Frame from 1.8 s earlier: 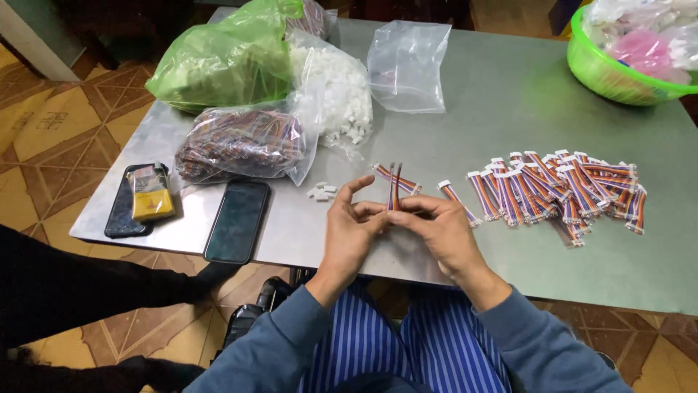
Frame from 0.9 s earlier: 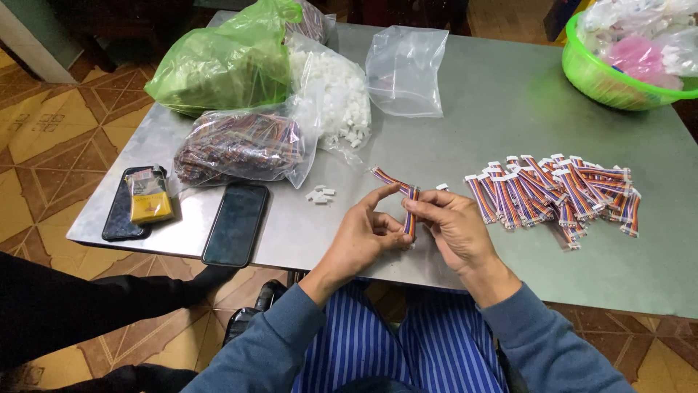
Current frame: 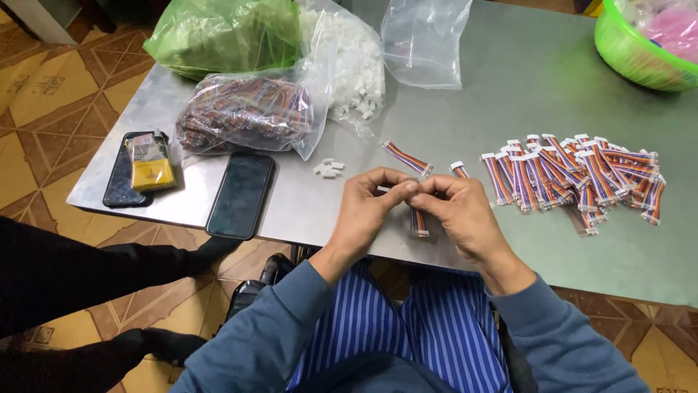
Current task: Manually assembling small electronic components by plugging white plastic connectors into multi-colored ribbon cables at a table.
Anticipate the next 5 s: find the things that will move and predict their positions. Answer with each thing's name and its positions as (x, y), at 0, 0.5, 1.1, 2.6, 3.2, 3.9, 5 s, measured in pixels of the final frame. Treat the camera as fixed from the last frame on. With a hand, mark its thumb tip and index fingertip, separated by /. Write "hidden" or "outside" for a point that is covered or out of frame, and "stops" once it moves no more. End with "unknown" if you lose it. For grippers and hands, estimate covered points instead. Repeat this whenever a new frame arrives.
multi-colored ribbon cable: (419, 214) (418, 214) (405, 186) (427, 182) (424, 179) (423, 181) (425, 187)
left hand: (419, 182)/(416, 180) (418, 186)/(411, 181) (403, 173)/(401, 175) (409, 188)/(406, 170) (401, 170)/(409, 160) (407, 173)/(412, 165) (410, 186)/(415, 170)
right hand: (403, 197)/(407, 196) (405, 199)/(408, 200) (402, 189)/(402, 189) (417, 181)/(418, 183) (421, 183)/(421, 185) (422, 185)/(420, 187) (423, 191)/(420, 192)

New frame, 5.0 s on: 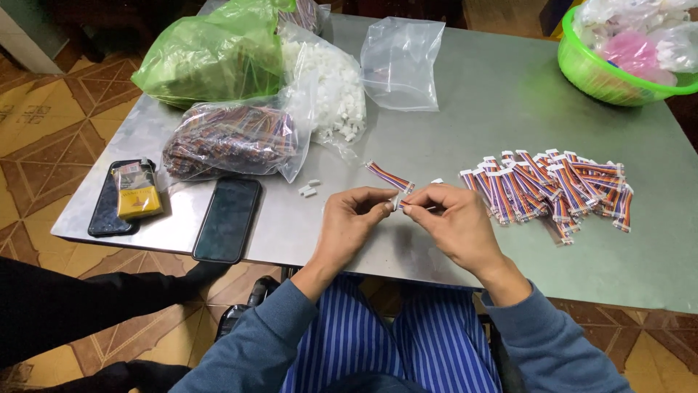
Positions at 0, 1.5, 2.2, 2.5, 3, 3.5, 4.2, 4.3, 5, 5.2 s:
multi-colored ribbon cable: (408, 205) (406, 208) (401, 208) (397, 208) (397, 205) (398, 208) (428, 218) (428, 214) (479, 184) hidden
small white plastic connector: (396, 203) (393, 204) (391, 202) (392, 200) (390, 201) (393, 203) (417, 187) (417, 182) (466, 171) hidden
left hand: (394, 205)/(398, 190) (391, 205)/(397, 191) (393, 195)/(396, 195) (390, 195)/(394, 202) (388, 190)/(391, 205) (390, 192)/(391, 207) (415, 228)/(414, 207) (409, 227)/(405, 213) (367, 207)/(373, 179) (392, 208)/(376, 188)
right hand: (406, 210)/(403, 210) (404, 206)/(403, 205) (399, 207)/(395, 211) (396, 204)/(391, 210) (389, 210)/(391, 211) (390, 208)/(390, 212) (414, 193)/(413, 198) (415, 194)/(415, 198) (468, 181)/(474, 172) (417, 186)/(420, 188)

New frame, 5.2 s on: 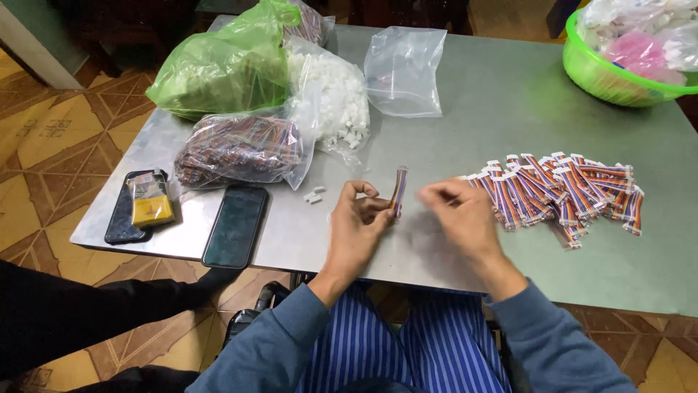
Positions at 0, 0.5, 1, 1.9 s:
multi-colored ribbon cable: (398, 191) (418, 193) (410, 189) (406, 216)
left hand: (394, 212)/(378, 193) (410, 224)/(400, 215) (405, 214)/(405, 215) (405, 207)/(402, 205)
right hand: (418, 191)/(422, 193) (401, 202)/(411, 210) (396, 210)/(401, 206) (402, 210)/(403, 219)

